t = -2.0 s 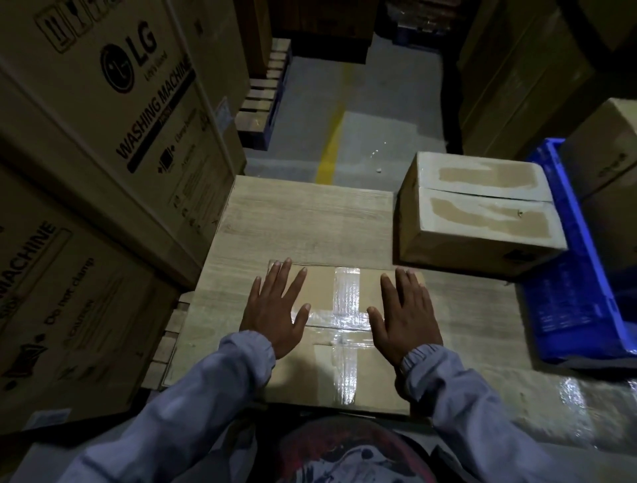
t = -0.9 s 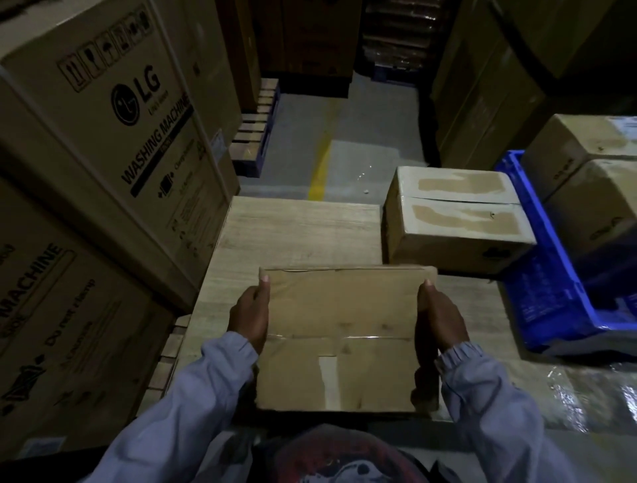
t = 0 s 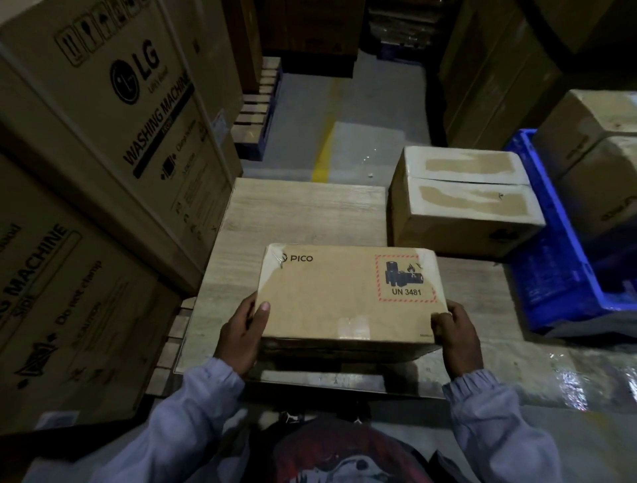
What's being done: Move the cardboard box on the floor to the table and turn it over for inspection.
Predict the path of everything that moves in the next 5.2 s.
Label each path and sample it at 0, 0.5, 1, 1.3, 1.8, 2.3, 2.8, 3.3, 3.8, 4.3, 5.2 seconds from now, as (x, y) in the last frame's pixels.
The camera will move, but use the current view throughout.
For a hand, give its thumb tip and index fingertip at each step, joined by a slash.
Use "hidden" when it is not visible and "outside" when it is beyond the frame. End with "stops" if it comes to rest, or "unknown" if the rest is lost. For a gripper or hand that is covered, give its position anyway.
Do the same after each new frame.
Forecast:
PICO cardboard box with white torn patches: (350, 303) (352, 300) (352, 300) (352, 300) (352, 300) (352, 300) (356, 295) (378, 281) (318, 282) stops
left hand: (266, 305)/(268, 295) (307, 314)/(298, 279) (309, 313)/(299, 281) (316, 299)/(306, 262) (313, 281)/(298, 247) (302, 288)/(289, 256) (285, 296)/(276, 267) (309, 287)/(293, 266) (266, 264)/(266, 245) (261, 278)/(214, 235) (292, 269)/(277, 230)
right hand: (437, 315)/(433, 302) (370, 308)/(379, 277) (353, 308)/(358, 284) (348, 293)/(361, 259) (377, 277)/(389, 247) (399, 284)/(411, 255) (437, 298)/(434, 273) (403, 270)/(400, 231) (361, 289)/(378, 254) (353, 289)/(361, 258) (327, 277)/(339, 239)

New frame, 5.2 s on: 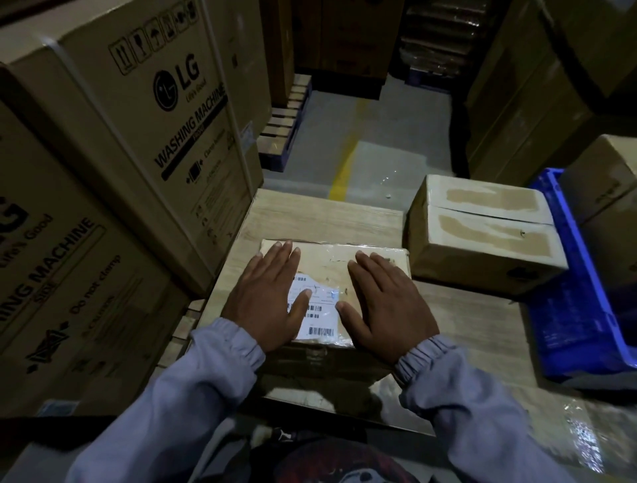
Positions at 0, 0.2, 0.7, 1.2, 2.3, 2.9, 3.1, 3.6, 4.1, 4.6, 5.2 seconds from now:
PICO cardboard box with white torn patches: (330, 307) (330, 307) (330, 307) (347, 312) (349, 302) (344, 315) (348, 317) (348, 317) (348, 317) (348, 317) (350, 322)
left hand: (307, 289)/(295, 248) (305, 284)/(288, 243) (289, 278)/(262, 239) (294, 279)/(288, 277) (300, 288)/(289, 254) (287, 312)/(268, 292) (291, 314)/(286, 278) (306, 316)/(299, 279) (316, 307)/(312, 270) (315, 303)/(302, 260) (259, 309)/(261, 295)
right hand: (340, 301)/(356, 263) (341, 296)/(360, 256) (366, 297)/(393, 250) (411, 321)/(423, 279) (414, 325)/(427, 298) (384, 328)/(401, 303) (370, 327)/(388, 303) (346, 323)/(365, 296) (354, 306)/(372, 272) (379, 299)/(389, 267) (428, 327)/(432, 313)

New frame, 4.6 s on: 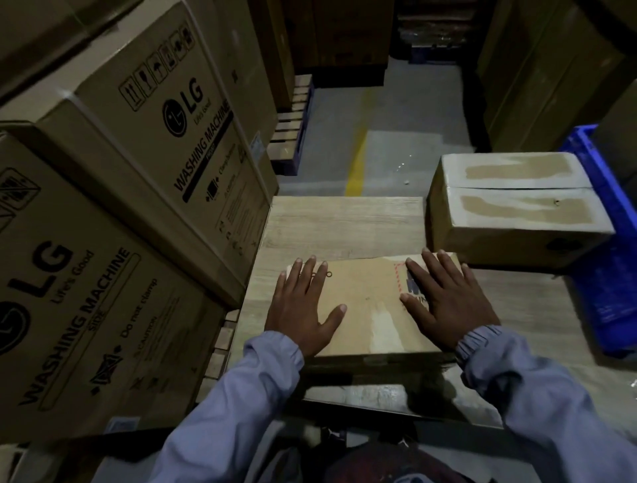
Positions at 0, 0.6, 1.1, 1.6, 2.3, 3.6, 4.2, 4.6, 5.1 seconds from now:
PICO cardboard box with white torn patches: (373, 315) (378, 320) (391, 298) (398, 296) (379, 302) (380, 305) (373, 286) (374, 293) (377, 300)
left hand: (341, 304)/(323, 262) (287, 315)/(287, 302) (308, 305)/(302, 291) (352, 277)/(328, 264) (314, 299)/(296, 263) (321, 265)/(298, 258) (291, 253)/(304, 263) (321, 306)/(311, 303) (329, 344)/(316, 325)
right hand: (406, 292)/(412, 258) (461, 315)/(464, 300) (466, 305)/(482, 249) (402, 300)/(384, 257) (390, 309)/(389, 279) (425, 252)/(441, 234) (432, 255)/(435, 264) (436, 318)/(436, 300) (440, 356)/(444, 336)

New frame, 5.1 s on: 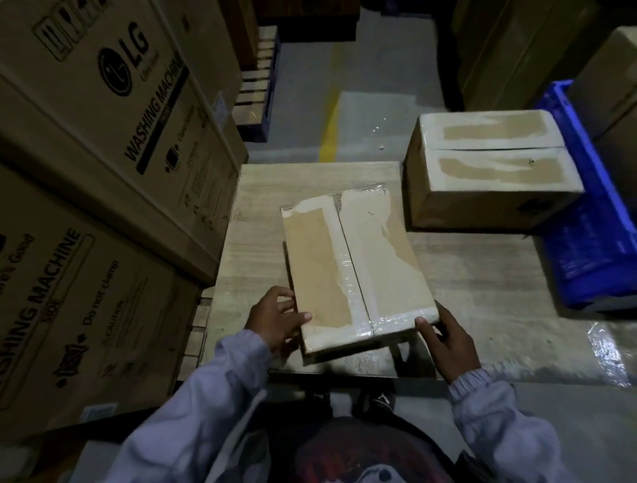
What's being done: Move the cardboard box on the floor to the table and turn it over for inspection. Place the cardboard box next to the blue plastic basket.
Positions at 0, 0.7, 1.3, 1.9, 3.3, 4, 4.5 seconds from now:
PICO cardboard box with white torn patches: (356, 271) (358, 277) (344, 303) (360, 301) (545, 102) (512, 114) (513, 117)
left hand: (308, 319)/(294, 300) (313, 244)/(307, 208) (274, 315)/(267, 304) (282, 301)/(280, 293) (511, 90)/(506, 40) (476, 96)/(475, 61) (475, 105)/(475, 72)
right hand: (419, 321)/(423, 302) (387, 325)/(383, 348) (409, 315)/(414, 303) (435, 329)/(436, 314) outside outside outside

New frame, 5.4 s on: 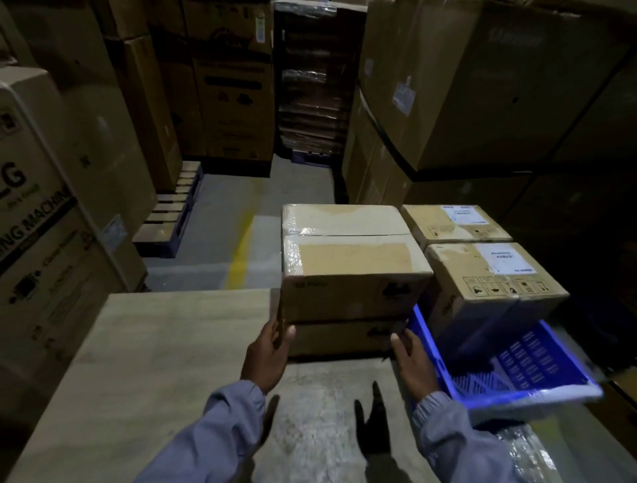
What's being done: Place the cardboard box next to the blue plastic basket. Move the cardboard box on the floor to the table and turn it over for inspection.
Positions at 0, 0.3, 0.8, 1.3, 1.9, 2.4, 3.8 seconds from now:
left hand: (292, 328)/(282, 316) (272, 383)/(251, 365) outside unknown
right hand: (394, 338)/(403, 330) (378, 379)/(382, 368) outside outside unknown

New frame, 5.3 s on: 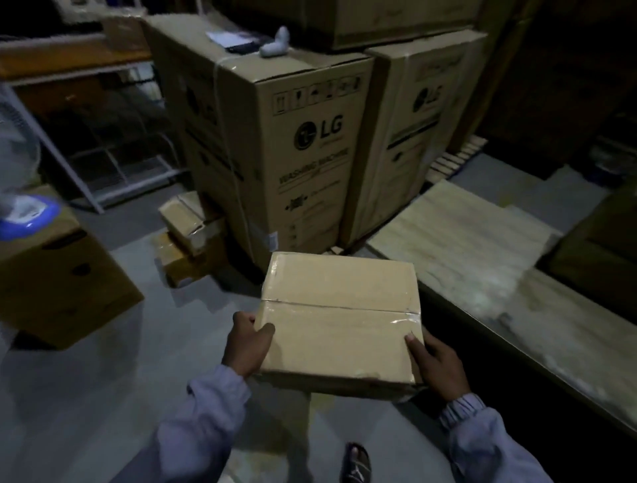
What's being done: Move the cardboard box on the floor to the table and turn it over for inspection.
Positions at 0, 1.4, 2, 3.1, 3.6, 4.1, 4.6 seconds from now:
tan taped PICO cardboard box: (340, 324) (503, 248) (511, 250) (521, 241) (521, 245) (519, 244) (507, 250)
left hand: (271, 326)/(260, 320) (445, 232)/(438, 232) (449, 238)/(453, 230) (467, 214)/(468, 216) (447, 219)/(454, 234) (449, 215)/(455, 231) (459, 233)/(456, 231)
right hand: (407, 337)/(406, 327) (557, 288)/(556, 284) (554, 291)/(553, 292) (585, 280)/(593, 268) (600, 296)/(570, 284) (580, 283)/(559, 296) (562, 278)/(559, 287)

